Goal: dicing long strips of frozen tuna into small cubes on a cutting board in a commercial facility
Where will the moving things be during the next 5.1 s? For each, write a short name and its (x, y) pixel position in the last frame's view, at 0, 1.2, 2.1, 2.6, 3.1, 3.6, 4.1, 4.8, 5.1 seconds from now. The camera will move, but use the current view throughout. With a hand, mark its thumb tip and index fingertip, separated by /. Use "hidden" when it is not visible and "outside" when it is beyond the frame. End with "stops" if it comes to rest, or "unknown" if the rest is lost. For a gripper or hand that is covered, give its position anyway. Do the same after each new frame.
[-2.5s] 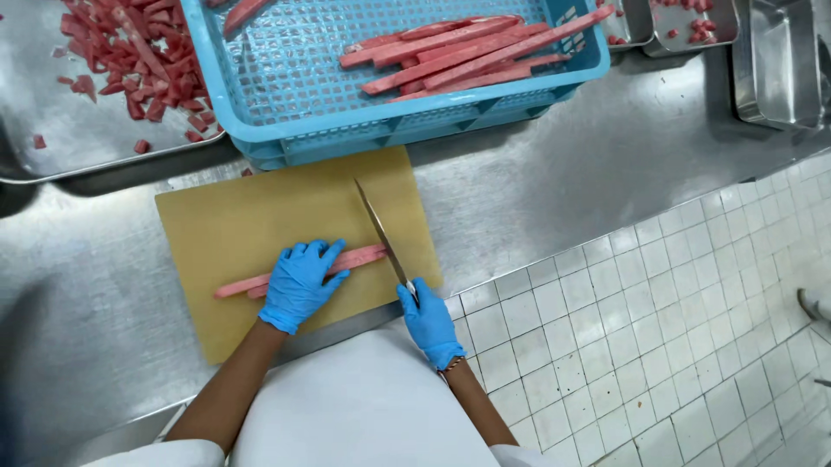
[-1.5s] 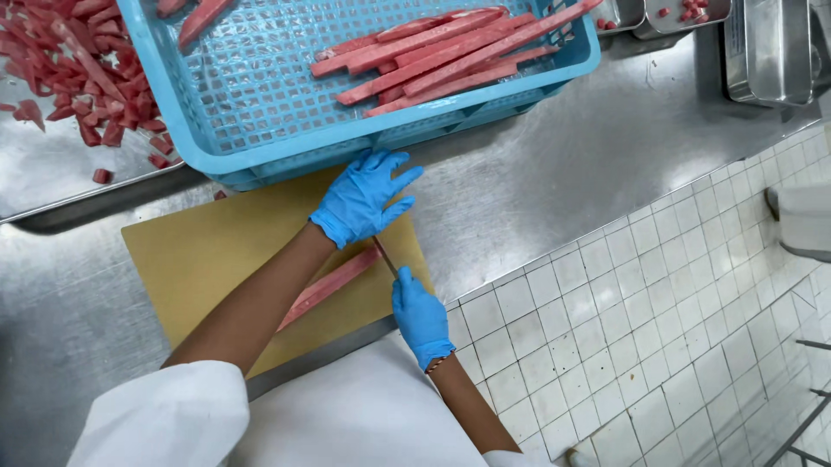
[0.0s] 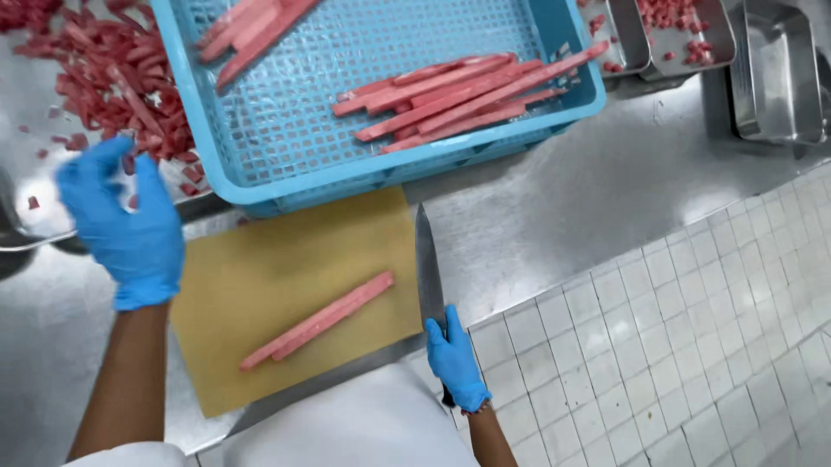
chef's knife with black handle: (431, 292) (386, 279) (367, 298) (359, 298) (352, 311) (339, 317) (324, 322) (315, 323) (305, 334)
left hand: (151, 161)/(120, 140) (402, 235)/(411, 209) (387, 246)/(397, 224) (379, 257)/(389, 233) (370, 257)/(381, 233) (362, 263)/(373, 238) (350, 279)/(364, 252) (328, 279)/(344, 252) (327, 275)/(342, 246)
right hand: (430, 324)/(447, 305) (391, 309)/(394, 289) (374, 318)/(379, 302) (367, 332)/(372, 315) (356, 331)/(363, 317) (341, 340)/(352, 325) (329, 359)/(341, 338) (315, 354)/(326, 332) (306, 354)/(320, 334)

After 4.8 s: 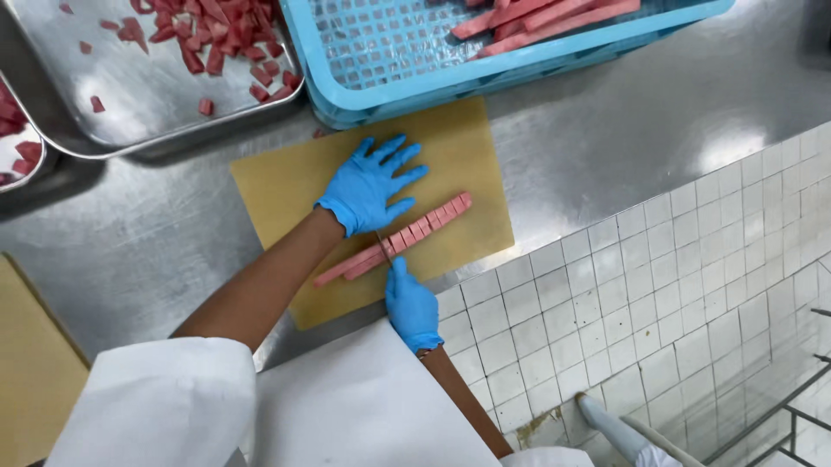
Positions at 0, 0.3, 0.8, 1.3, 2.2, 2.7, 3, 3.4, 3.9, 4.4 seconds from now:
chef's knife with black handle: (386, 249) (378, 260) (369, 258) (360, 263) (343, 276) (335, 285) (329, 264) (322, 272) (342, 268) (367, 260)
left hand: (408, 205)/(418, 176) (408, 201)/(418, 169) (395, 215)/(407, 183) (381, 212)/(391, 175) (374, 225)/(391, 191) (360, 237)/(372, 204) (360, 229)/(378, 191) (346, 236)/(362, 196) (287, 246)/(288, 224) (342, 265)/(339, 258)
right hand: (389, 279)/(397, 258) (382, 278)/(392, 260) (377, 295)/(384, 272) (364, 290)/(372, 268) (348, 307)/(358, 281) (343, 313)/(350, 292) (332, 311)/(343, 293) (329, 318)/(339, 293) (344, 313)/(362, 289) (370, 305)/(390, 273)

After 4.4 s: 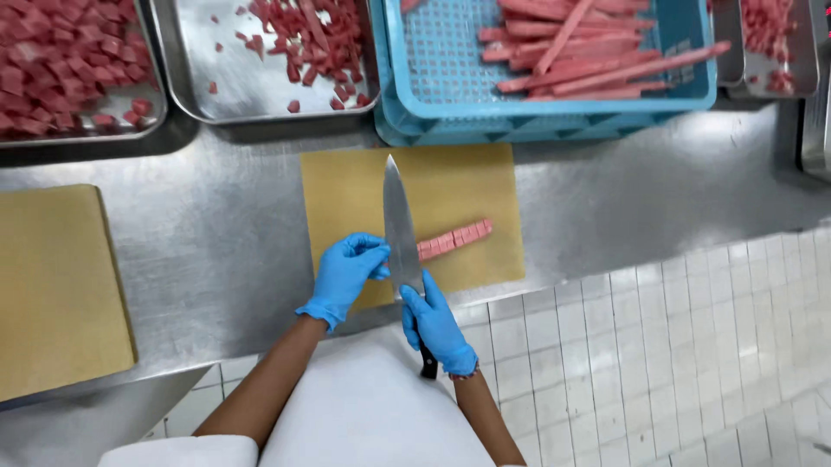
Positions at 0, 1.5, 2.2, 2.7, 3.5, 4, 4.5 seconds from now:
chef's knife with black handle: (404, 249) (449, 175) stops
pair of frozen tuna strips: (439, 244) (434, 237) (415, 236) (422, 232) (425, 218) (369, 181) (82, 13)
left hand: (384, 245)/(381, 241) (396, 240)/(391, 217) (399, 255)/(389, 198) (419, 249)/(412, 201) (430, 234)/(423, 206) (369, 184)/(364, 163) outside
right hand: (401, 286)/(418, 268) (467, 229)/(463, 212) (418, 265)/(430, 200) (420, 255)/(427, 205) (432, 238)/(426, 201) (360, 159)/(357, 156) (125, 17)/outside

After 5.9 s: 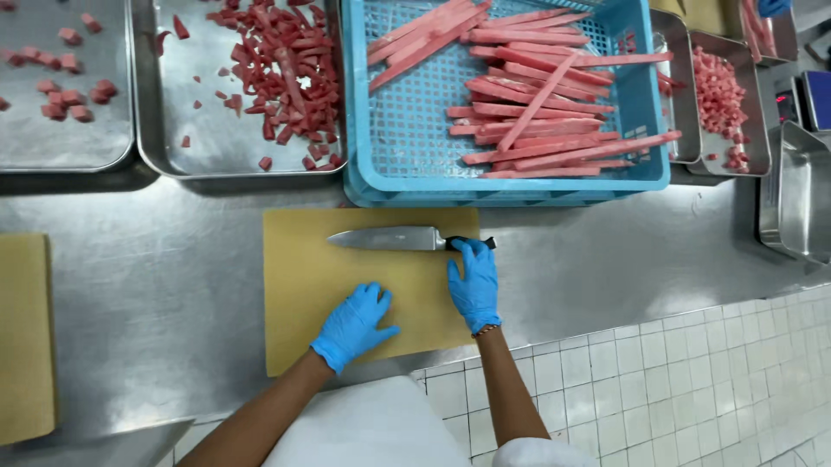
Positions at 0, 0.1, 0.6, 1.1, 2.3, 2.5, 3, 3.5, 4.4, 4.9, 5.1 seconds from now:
chef's knife with black handle: (409, 239) (409, 241) (412, 240) (416, 237) (506, 338) (512, 326) (486, 314) (458, 290) (512, 321) (472, 295) (470, 295)
bunch of frozen tuna strips: (426, 38) (426, 38) (426, 38) (436, 25) (376, 281) (371, 286) (379, 284) (363, 310) (372, 308) (434, 288) (434, 288)
left hand: (401, 328)/(388, 296) (393, 325)/(396, 303) (107, 127)/(107, 117) (438, 76)/(425, 3) (385, 309)/(360, 277) (371, 280)/(358, 262) (412, 281)/(399, 255) (440, 288)/(440, 281) (454, 272)/(455, 264) (472, 216)/(462, 227) (597, 104)/(610, 102)
right hand: (455, 262)/(455, 240) (450, 263)/(453, 243) (446, 265)/(455, 246) (447, 262)/(455, 242) (506, 386)/(501, 383) (507, 381)/(501, 372) (483, 354)/(490, 362) (463, 329)/(472, 316) (503, 354)/(496, 345) (479, 335)/(479, 336) (475, 329)/(478, 315)

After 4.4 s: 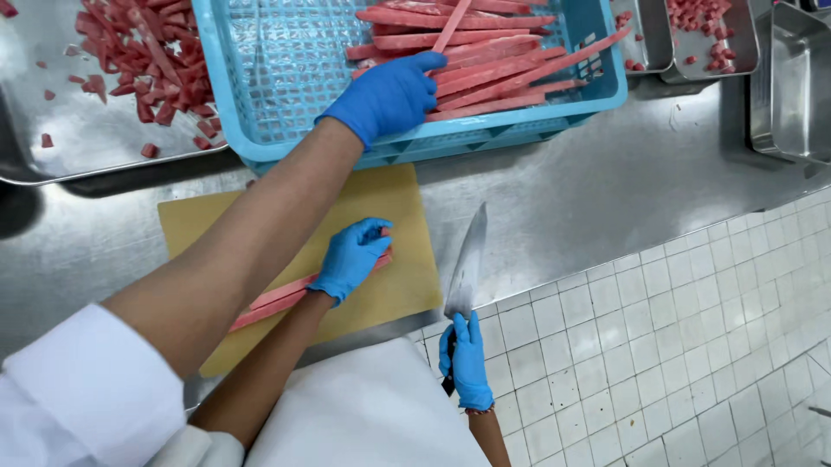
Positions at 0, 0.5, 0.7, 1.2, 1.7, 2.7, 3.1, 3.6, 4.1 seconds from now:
chef's knife with black handle: (464, 279) (416, 258) (415, 258) (424, 251) (412, 246) (420, 263) (415, 252) (413, 246) (434, 266)
small tuna offcut: (386, 232) hidden hidden hidden (376, 205) (373, 194) (375, 200) (383, 220) hidden
left hand: (388, 237)/(390, 228) (396, 171)/(386, 186) (498, 7)/(513, 2) (475, 81)/(479, 82) (446, 45)/(452, 13) (361, 186)/(358, 179) (372, 205)/(372, 198) (380, 225)/(381, 218) (187, 184)/(185, 173)
right hand: (454, 316)/(450, 306) (427, 299)/(430, 300) (422, 293)/(428, 277) (435, 288)/(441, 281) (429, 290)/(435, 275) (432, 305)/(440, 290) (434, 293)/(443, 276) (434, 282)/(439, 263) (446, 310)/(452, 291)

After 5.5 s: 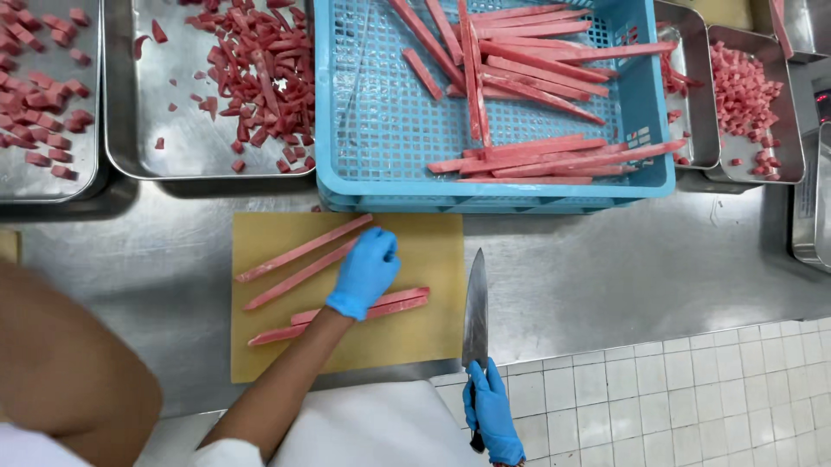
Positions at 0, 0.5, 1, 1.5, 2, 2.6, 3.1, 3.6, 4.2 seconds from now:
chef's knife with black handle: (476, 327) (474, 327) (465, 333) (462, 323) (420, 303) (415, 300) (409, 314) (408, 306) (406, 302)
bunch of frozen tuna strips: (348, 315) (348, 315) (348, 315) (348, 310) (339, 314) (349, 315) (369, 303) stops
left hand: (378, 252)/(381, 253) (248, 146)/(245, 143) (153, 149)/(145, 114) (384, 328)/(381, 278) (381, 327)/(379, 279) (406, 313)/(404, 260) (455, 278)/(468, 253) (448, 272)/(460, 247) (445, 268)/(461, 243)
right hand: (473, 364)/(471, 353) (471, 362)/(478, 351) (463, 371)/(469, 360) (455, 366)/(470, 357) (410, 358)/(428, 342) (418, 347)/(430, 330) (407, 348)/(418, 328) (404, 343)/(416, 322) (402, 337)/(413, 317)

